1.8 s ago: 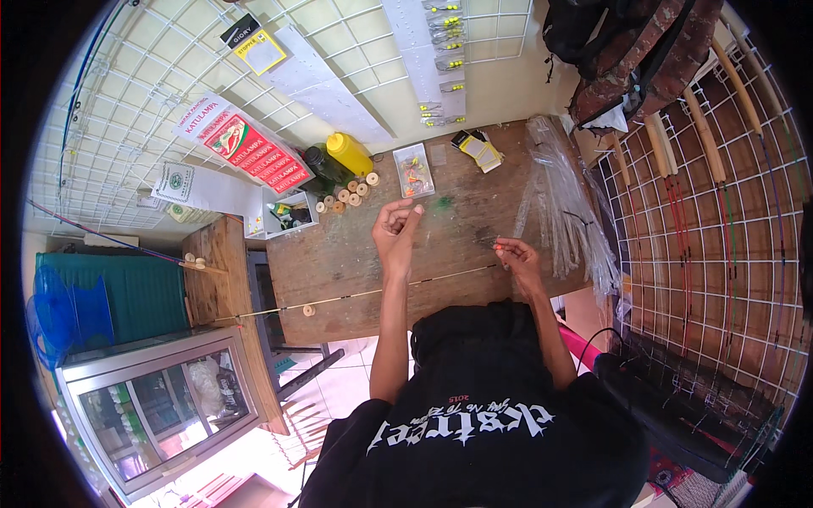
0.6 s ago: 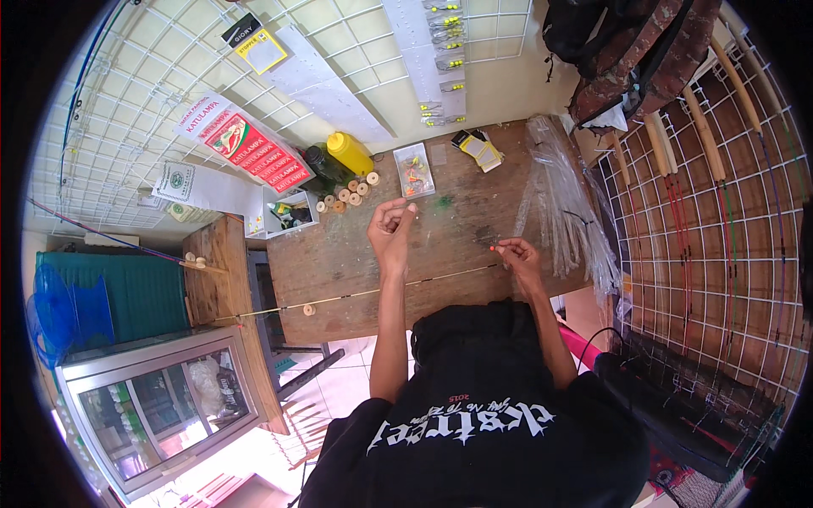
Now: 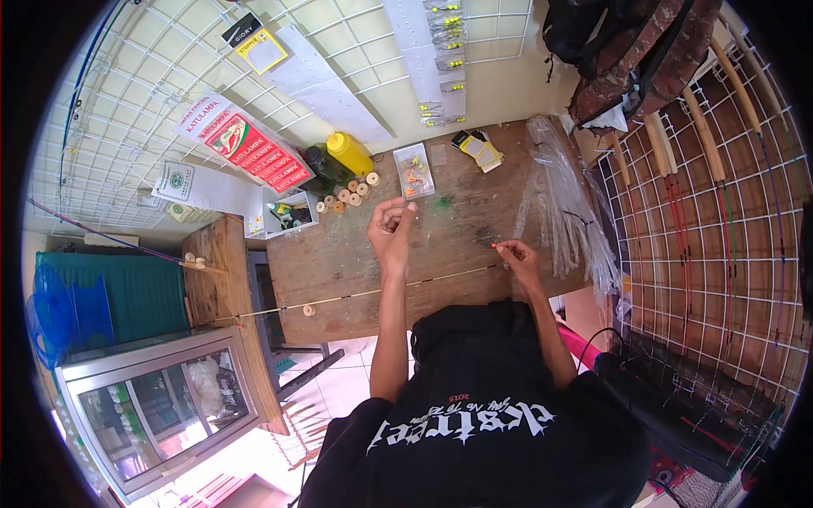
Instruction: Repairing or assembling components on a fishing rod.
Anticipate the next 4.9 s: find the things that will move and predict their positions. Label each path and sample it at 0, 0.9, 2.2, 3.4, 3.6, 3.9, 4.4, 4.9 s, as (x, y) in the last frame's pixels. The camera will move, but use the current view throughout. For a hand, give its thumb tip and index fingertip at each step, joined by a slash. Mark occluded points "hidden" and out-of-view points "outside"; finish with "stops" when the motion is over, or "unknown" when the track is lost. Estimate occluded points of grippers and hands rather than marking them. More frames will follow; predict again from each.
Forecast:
small orange fishing float: (494, 245) (483, 245) hidden (526, 251) (525, 250) (511, 269) (491, 267) (490, 273)
clear fishing line: (453, 226) (483, 242) (495, 246) (487, 263) (485, 264) (457, 271) (432, 272) (403, 277)
left hand: (413, 206)/(402, 201) (481, 243)/(477, 238) (437, 279)/(431, 280) (420, 292)/(416, 288) (417, 292)/(413, 290) (396, 279)/(394, 279) (364, 275)/(364, 277) (365, 275)/(365, 277)
right hand: (498, 247)/(497, 247) (490, 252)/(487, 243) (557, 208)/(556, 208) (554, 213)/(552, 210) (552, 213)/(551, 211) (545, 216)/(545, 215) (502, 240)/(501, 239) (446, 275)/(448, 272)

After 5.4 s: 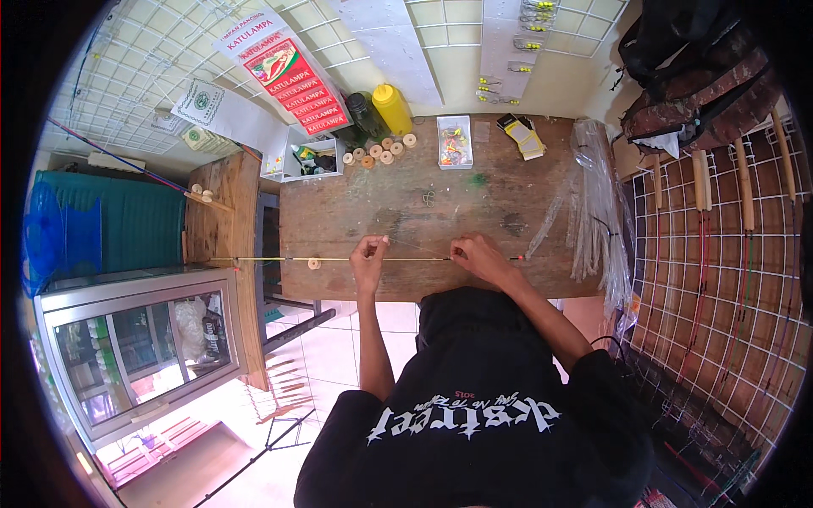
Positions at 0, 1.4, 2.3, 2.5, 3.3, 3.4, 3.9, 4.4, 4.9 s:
left hand: (384, 239)/(383, 241) (382, 238)/(382, 240) (385, 240)/(384, 243) (384, 239)/(383, 243) (386, 239)/(385, 242) (386, 239)/(385, 242) (386, 237)/(384, 241) (394, 241)/(390, 242) (418, 264)/(416, 229)
right hand: (457, 255)/(459, 254) (453, 257)/(455, 253) (447, 267)/(446, 263) (446, 266)/(445, 262) (448, 262)/(447, 258) (447, 263)/(445, 257) (450, 258)/(438, 251) (448, 260)/(444, 255) (447, 259)/(450, 254)

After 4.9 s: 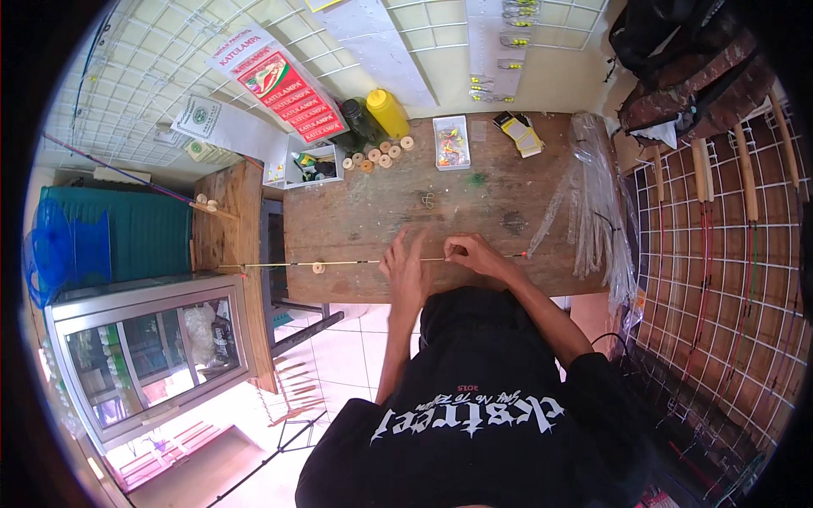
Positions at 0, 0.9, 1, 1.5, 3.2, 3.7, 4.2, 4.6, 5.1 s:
left hand: (420, 265)/(416, 230) (453, 264)/(449, 239) (454, 263)/(449, 239) (448, 255)/(447, 239) (450, 253)/(450, 243) (453, 247)/(452, 235) (460, 245)/(453, 239) (457, 245)/(450, 242) (444, 253)/(441, 249)
right hand: (449, 258)/(452, 253) (452, 256)/(454, 252) (453, 256)/(455, 252) (455, 256)/(455, 250) (477, 254)/(478, 250) (470, 252)/(471, 248) stops

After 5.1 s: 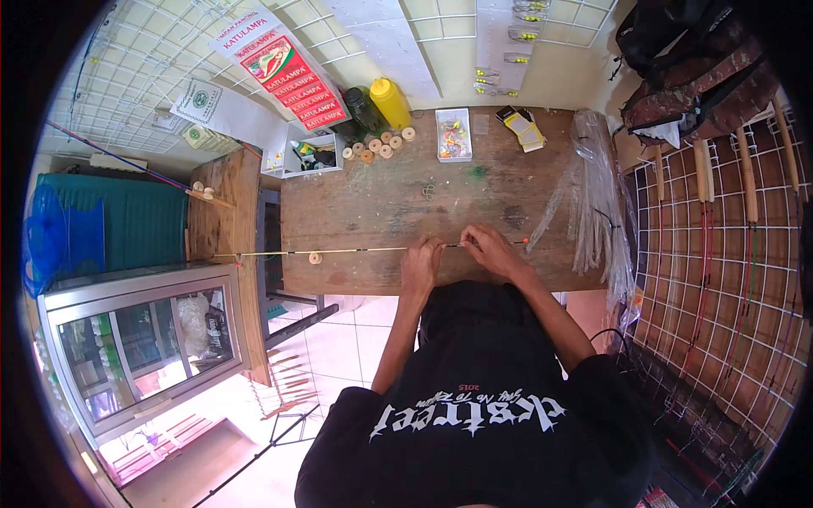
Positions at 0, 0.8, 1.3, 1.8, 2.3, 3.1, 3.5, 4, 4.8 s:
left hand: (443, 246)/(439, 242) (449, 237)/(449, 242) (456, 239)/(453, 242) (458, 247)/(453, 246) (459, 253)/(454, 249) (457, 263)/(455, 251) (459, 265)/(458, 253) (461, 260)/(453, 249) (453, 256)/(454, 245)

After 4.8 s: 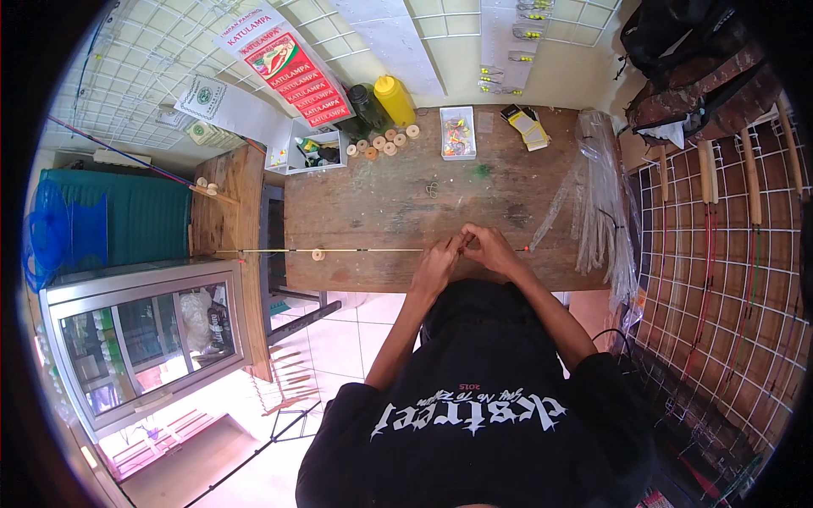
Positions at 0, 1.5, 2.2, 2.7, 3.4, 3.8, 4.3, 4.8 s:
clear fishing line: hidden hidden hidden hidden (455, 246) (451, 248) (446, 251) (436, 245)
left hand: (455, 254)/(456, 243) (455, 255)/(453, 252) (457, 246)/(450, 241) (451, 243)/(448, 240) (440, 245)/(440, 240) (445, 257)/(432, 247) (429, 255)/(425, 255) (406, 250)/(403, 252)

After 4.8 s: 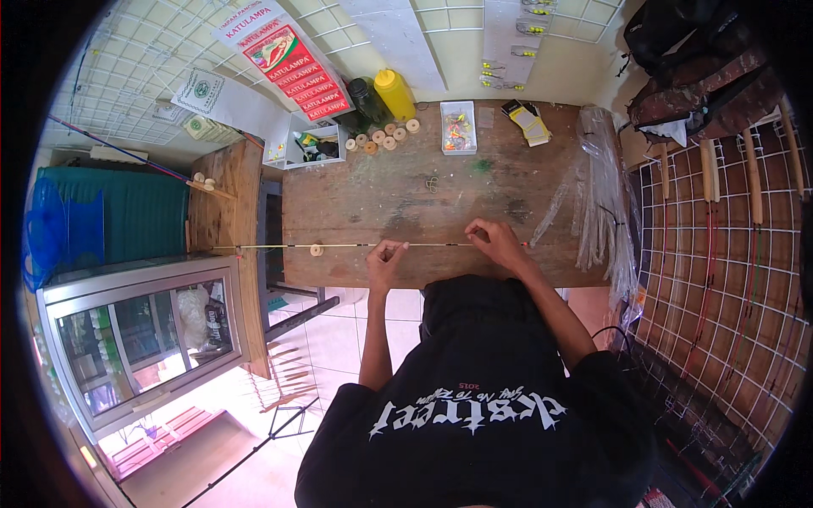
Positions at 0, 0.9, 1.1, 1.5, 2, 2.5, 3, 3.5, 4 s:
clear fishing line: (437, 240) (462, 238) (456, 239) (449, 240) (429, 239) (427, 236) (425, 236) (430, 230) (434, 233)
right hand: (473, 238)/(471, 231) (530, 227)/(525, 226) (512, 238)/(514, 230) (497, 243)/(500, 237) (457, 237)/(460, 231) (453, 232)/(454, 230) (447, 234)/(448, 232) (459, 221)/(458, 221) (467, 229)/(467, 225)

